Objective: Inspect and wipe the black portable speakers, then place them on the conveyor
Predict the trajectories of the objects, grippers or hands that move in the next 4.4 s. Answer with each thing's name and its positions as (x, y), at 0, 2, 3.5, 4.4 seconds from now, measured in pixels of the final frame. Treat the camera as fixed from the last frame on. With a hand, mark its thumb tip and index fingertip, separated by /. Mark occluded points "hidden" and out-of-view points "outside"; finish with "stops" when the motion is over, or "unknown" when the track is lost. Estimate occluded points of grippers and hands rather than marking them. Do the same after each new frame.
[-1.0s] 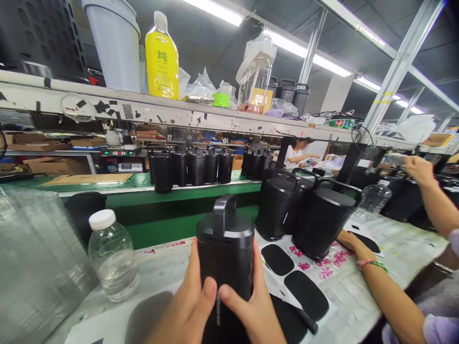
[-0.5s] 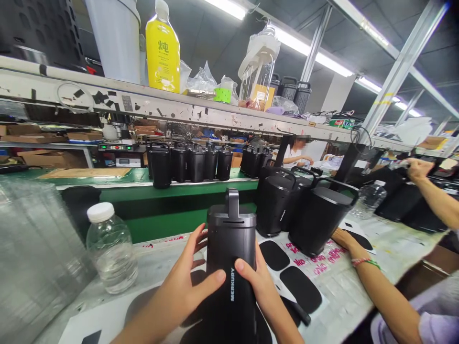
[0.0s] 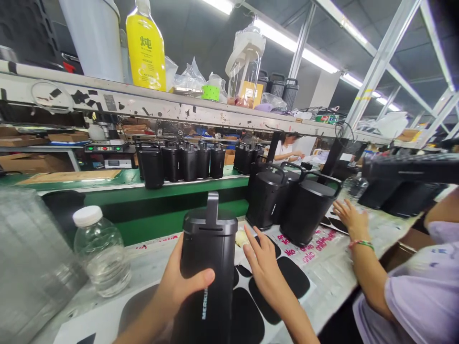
black portable speaker: (207, 282) (205, 278) (235, 276) (198, 245)
left hand: (211, 268)/(201, 234) (211, 269)/(202, 231) (234, 341)/(211, 243) (201, 249)/(185, 234)

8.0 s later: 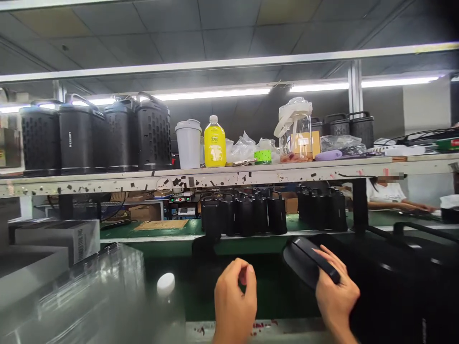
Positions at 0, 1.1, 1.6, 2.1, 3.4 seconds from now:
black portable speaker: (308, 262) (284, 262) (221, 256) (264, 298) outside
left hand: (252, 267)/(254, 284) (218, 275)/(230, 244) (175, 258)/(175, 245) (276, 336)/(257, 251) outside/(264, 284)

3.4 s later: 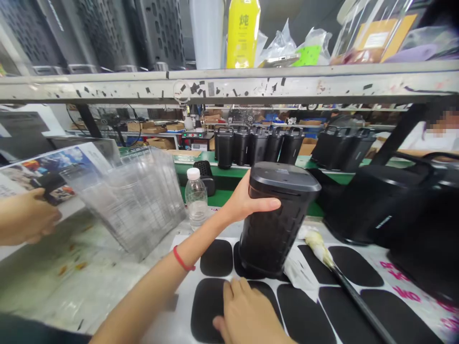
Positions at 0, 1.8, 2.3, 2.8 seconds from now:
black portable speaker: (276, 222) (288, 221) (289, 248) (286, 251)
black rounded adhesive pad: (209, 309) hidden (401, 265) (347, 243)
left hand: (282, 206)/(272, 174) (292, 251)/(280, 179) (335, 288)/(286, 204) (309, 261)/(288, 201)

